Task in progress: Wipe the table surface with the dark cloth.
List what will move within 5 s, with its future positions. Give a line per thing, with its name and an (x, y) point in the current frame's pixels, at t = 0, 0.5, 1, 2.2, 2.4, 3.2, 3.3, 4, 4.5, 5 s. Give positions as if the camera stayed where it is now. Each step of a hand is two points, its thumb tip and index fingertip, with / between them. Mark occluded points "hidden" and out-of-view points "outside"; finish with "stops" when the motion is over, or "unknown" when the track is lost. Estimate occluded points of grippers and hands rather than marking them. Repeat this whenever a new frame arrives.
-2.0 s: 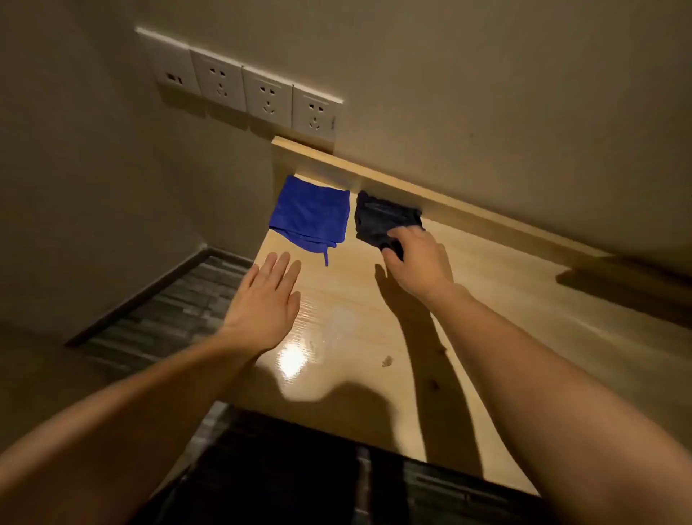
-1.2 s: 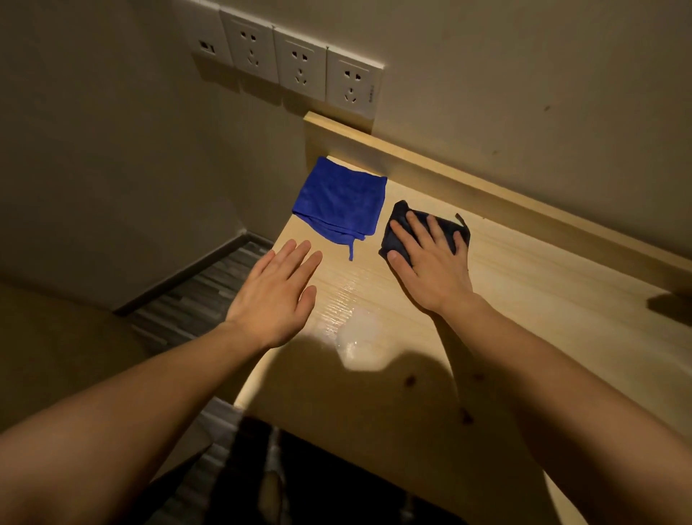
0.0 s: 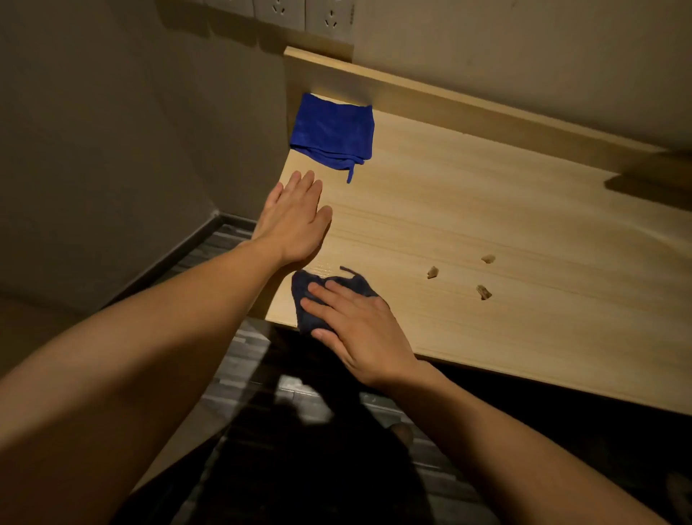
dark cloth: (328, 296) (432, 217) (421, 131) (396, 279) (390, 304) (476, 151) (471, 144) (472, 169) (469, 244) (452, 317)
small tan scrap: (432, 273) (432, 273) (432, 273) (403, 361) (398, 377) hidden hidden hidden hidden hidden
small tan scrap: (489, 259) (489, 259) (489, 259) (489, 259) (489, 259) (489, 259) (489, 259) (489, 259) (471, 306) (452, 360)
small tan scrap: (483, 292) (483, 292) (483, 292) (483, 292) (483, 292) (483, 292) (483, 292) (483, 292) (483, 292) (464, 371)
left hand: (326, 204)/(317, 178) (353, 219)/(314, 178) (354, 218)/(317, 174) (355, 219)/(317, 177) (366, 224)/(340, 180) (408, 233)/(380, 192) stops
right hand: (316, 326)/(306, 297) (437, 181)/(418, 189) (416, 140)/(408, 126) (394, 306)/(379, 277) (392, 329)/(375, 304) (481, 152)/(467, 151) (474, 148)/(463, 147) (471, 193)/(456, 172) (473, 270)/(454, 245) (459, 343)/(438, 318)

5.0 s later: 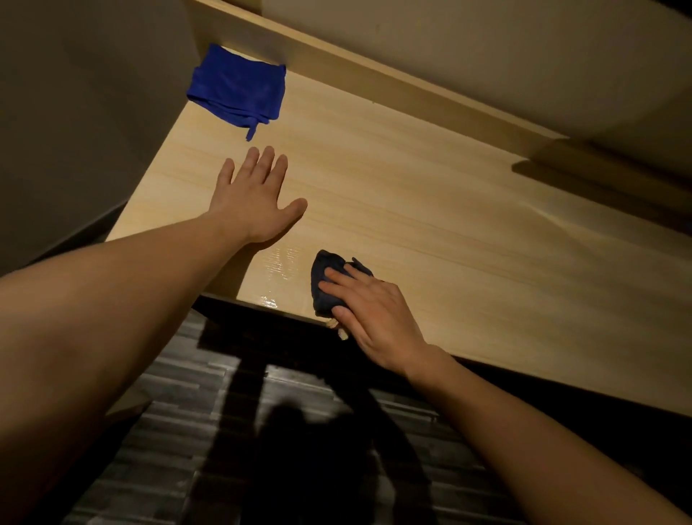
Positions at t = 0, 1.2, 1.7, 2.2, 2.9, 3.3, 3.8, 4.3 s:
dark cloth: (334, 279) (418, 122) (418, 155) (406, 248) (438, 313) (483, 149) (466, 141) (469, 210)
left hand: (303, 196)/(280, 153) (361, 208)/(336, 167) (362, 205)/(337, 165) (363, 206)/(337, 166) (415, 209)/(398, 175) (419, 212)/(398, 175) stops
right hand: (336, 304)/(323, 281) (418, 138)/(408, 124) (411, 177)/(400, 157) (403, 278)/(392, 246) (445, 303)/(430, 307) (491, 149)/(478, 145) (461, 159)/(450, 140) (463, 232)/(452, 207)

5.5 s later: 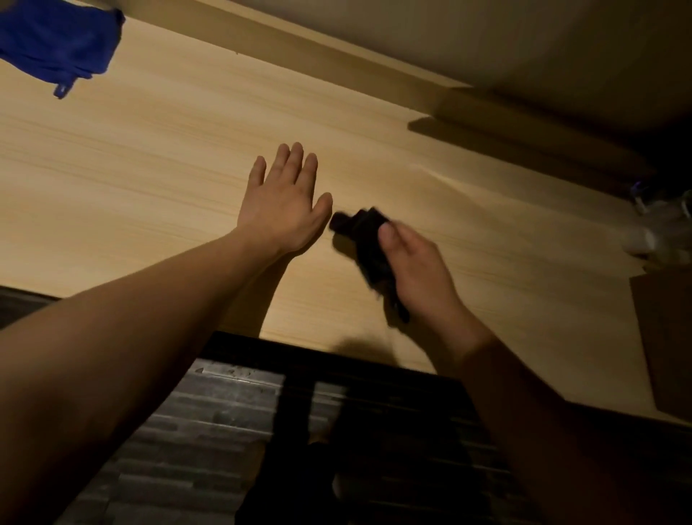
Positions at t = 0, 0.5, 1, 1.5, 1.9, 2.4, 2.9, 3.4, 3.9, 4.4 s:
dark cloth: (371, 249) (391, 115) (392, 121) (382, 208) (362, 284) (380, 303) (429, 124) (424, 140) (406, 226) (362, 333)
left hand: (328, 190)/(308, 151) (327, 189)/(308, 149) (327, 189)/(308, 149) (329, 188)/(309, 147) (330, 191)/(310, 150) (342, 194)/(311, 148) (343, 195)/(311, 145) (342, 195)/(310, 145) (342, 196)/(310, 147) (335, 197)/(313, 156)
right hand: (384, 226)/(365, 225) (396, 118)/(394, 112) (385, 143)/(381, 119) (376, 236)/(370, 206) (358, 318)/(352, 284) (394, 289)/(379, 297) (436, 126)/(431, 125) (419, 162)/(411, 141) (404, 255)/(393, 226) (365, 376)/(349, 343)

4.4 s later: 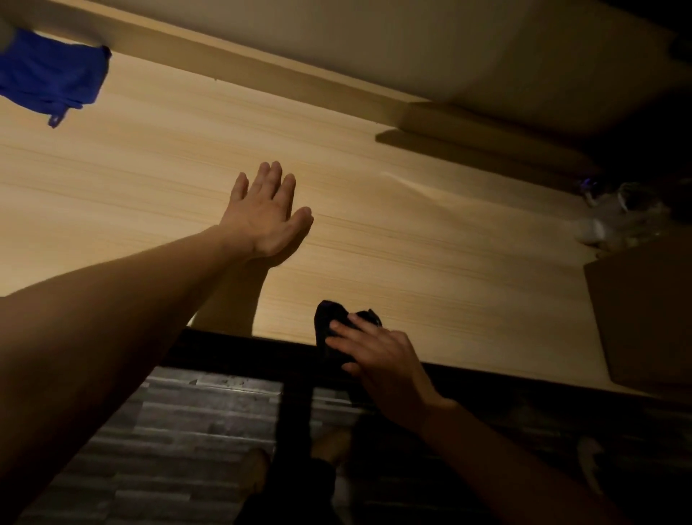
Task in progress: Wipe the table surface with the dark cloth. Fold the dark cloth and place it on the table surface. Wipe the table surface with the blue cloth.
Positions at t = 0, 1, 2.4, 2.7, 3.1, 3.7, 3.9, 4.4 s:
dark cloth: (339, 327) (191, 158) (149, 80) stops
blue cloth: (52, 73) (52, 73) (61, 86) (42, 111) outside outside (18, 255) (130, 135)
left hand: (309, 204)/(289, 168) (156, 122)/(183, 136) (83, 80)/(85, 49) (67, 111)/(73, 76) (20, 181)/(30, 139) outside/(6, 222) outside/(24, 235) (140, 135)/(142, 102)
right hand: (344, 366)/(327, 336) (207, 143)/(204, 142) (158, 152)/(201, 120) (162, 152)/(203, 123) (160, 154)/(202, 126) (183, 206)/(212, 176) stops

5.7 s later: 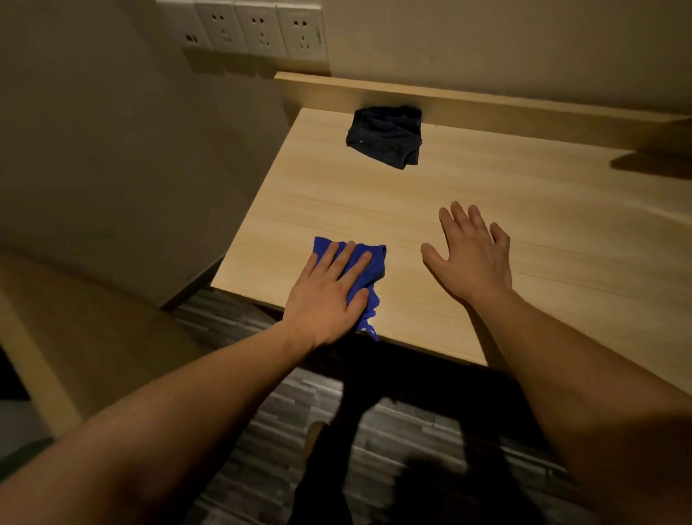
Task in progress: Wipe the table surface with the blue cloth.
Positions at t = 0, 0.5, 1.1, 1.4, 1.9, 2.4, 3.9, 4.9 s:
blue cloth: (348, 278) (385, 265) (418, 194) (418, 223) (414, 280) (432, 311) (468, 159) (473, 282)
left hand: (364, 289)/(365, 251) (383, 237)/(386, 262) (444, 199)/(436, 166) (442, 234)/(442, 199) (432, 297)/(438, 259) (440, 312)/(440, 301) (404, 208)/(396, 179) (406, 209)/(397, 180)
right hand: (428, 242)/(446, 210) (462, 245)/(477, 214) (468, 259)/(488, 221) (470, 258)/(489, 220) (471, 256)/(489, 221) (472, 257)/(490, 221) (436, 172)/(447, 138) (444, 294)/(456, 250)

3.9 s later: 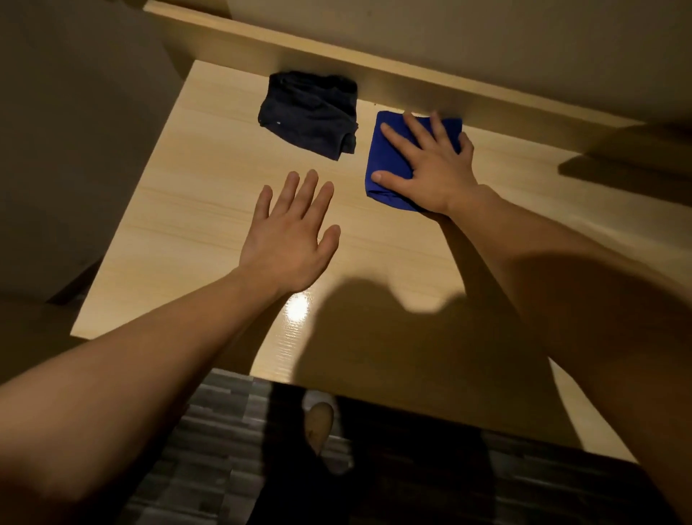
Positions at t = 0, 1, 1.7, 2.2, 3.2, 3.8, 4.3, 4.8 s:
blue cloth: (411, 157) (410, 320) (407, 381) (512, 181) (490, 269) (470, 368) (566, 357) (556, 187)
left hand: (334, 222)/(324, 180) (336, 225)/(325, 181) (419, 268)/(400, 222) (430, 271)/(404, 219) (433, 269)/(407, 215) (430, 269)/(406, 219) (496, 275)/(470, 227) (494, 271)/(472, 224)
right hand: (373, 174)/(387, 126) (378, 336)/(394, 279) (414, 400)/(396, 364) (518, 164)/(510, 143) (461, 285)/(464, 235) (457, 382)/(448, 336) (579, 324)/(547, 331) (549, 178)/(549, 152)

